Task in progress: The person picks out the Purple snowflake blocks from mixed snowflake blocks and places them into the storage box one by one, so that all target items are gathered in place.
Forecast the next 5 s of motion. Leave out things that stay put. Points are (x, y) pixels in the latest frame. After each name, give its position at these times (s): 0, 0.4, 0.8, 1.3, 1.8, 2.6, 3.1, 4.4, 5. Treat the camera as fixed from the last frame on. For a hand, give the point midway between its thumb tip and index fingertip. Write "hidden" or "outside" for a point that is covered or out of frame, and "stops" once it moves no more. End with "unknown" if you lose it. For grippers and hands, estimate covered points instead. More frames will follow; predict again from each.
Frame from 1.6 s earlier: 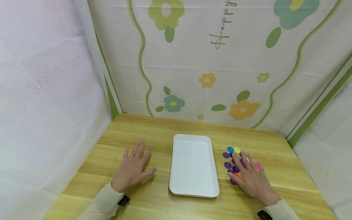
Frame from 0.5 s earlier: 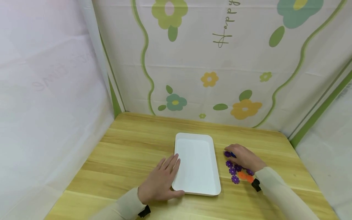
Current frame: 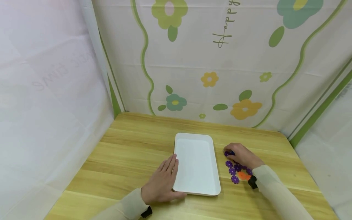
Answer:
purple snowflake block: (227, 153) (228, 154) (226, 150) (212, 145) (194, 144) (183, 143) stops
right hand: (226, 156) (227, 156) (227, 151) (214, 144) (195, 143) (185, 142) (193, 141) (230, 166) (229, 166)

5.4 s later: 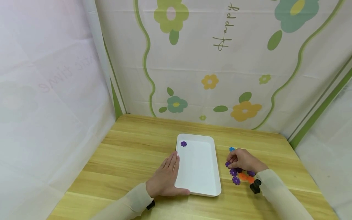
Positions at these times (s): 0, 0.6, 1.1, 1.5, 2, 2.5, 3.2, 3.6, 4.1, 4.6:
purple snowflake block: (228, 164) (227, 163) (228, 165) (227, 159) (209, 152) (187, 151) (183, 152) stops
right hand: (229, 167) (228, 167) (231, 165) (229, 158) (212, 151) (189, 150) (185, 150) (192, 150) (216, 155) (232, 173)

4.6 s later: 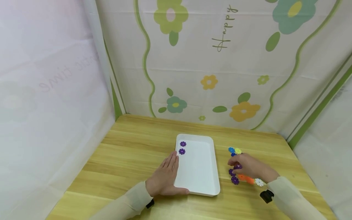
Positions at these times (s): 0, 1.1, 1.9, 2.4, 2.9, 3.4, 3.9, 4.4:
purple snowflake block: (232, 172) (231, 171) (223, 159) (200, 160) (184, 158) stops
right hand: (231, 172) (231, 175) (226, 159) (202, 159) (186, 157) (184, 159) (186, 157) (210, 159)

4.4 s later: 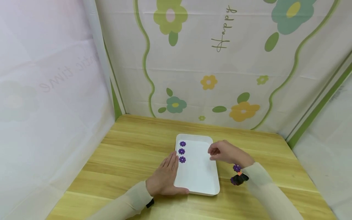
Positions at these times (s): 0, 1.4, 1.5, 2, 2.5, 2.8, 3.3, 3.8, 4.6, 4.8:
purple snowflake block: (234, 181) (233, 180) (233, 180) (229, 177) (214, 165) (200, 164) (185, 167) stops
right hand: (210, 158) (233, 183) (232, 184) (231, 177) (216, 165) (201, 164) (187, 166) (184, 167) (224, 152) (239, 153)

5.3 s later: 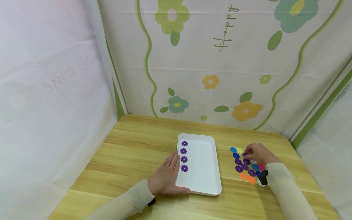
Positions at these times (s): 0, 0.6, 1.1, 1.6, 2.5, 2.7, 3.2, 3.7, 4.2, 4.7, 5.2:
purple snowflake block: (245, 155) (245, 154) (246, 155) (239, 154) (195, 175) (188, 178) (185, 180) stops
right hand: (246, 158) (247, 159) (249, 156) (242, 155) (196, 173) (191, 177) (187, 179) (204, 166) (235, 158) (247, 161) (247, 164)

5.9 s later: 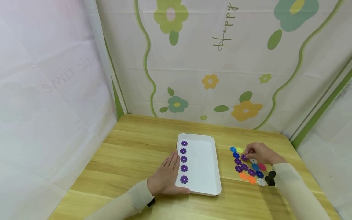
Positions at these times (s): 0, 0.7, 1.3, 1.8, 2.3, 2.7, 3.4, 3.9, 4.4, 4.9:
purple snowflake block: (244, 158) (222, 145) (208, 142) (203, 144) stops
purple snowflake block: (245, 167) (245, 167) (245, 167) (245, 167) (245, 167) (245, 167) (245, 167) (244, 166) (245, 166) (237, 159)
right hand: (247, 159) (225, 145) (210, 142) (205, 143) (205, 143) (211, 142) (243, 163) (245, 170) (247, 167) (239, 158)

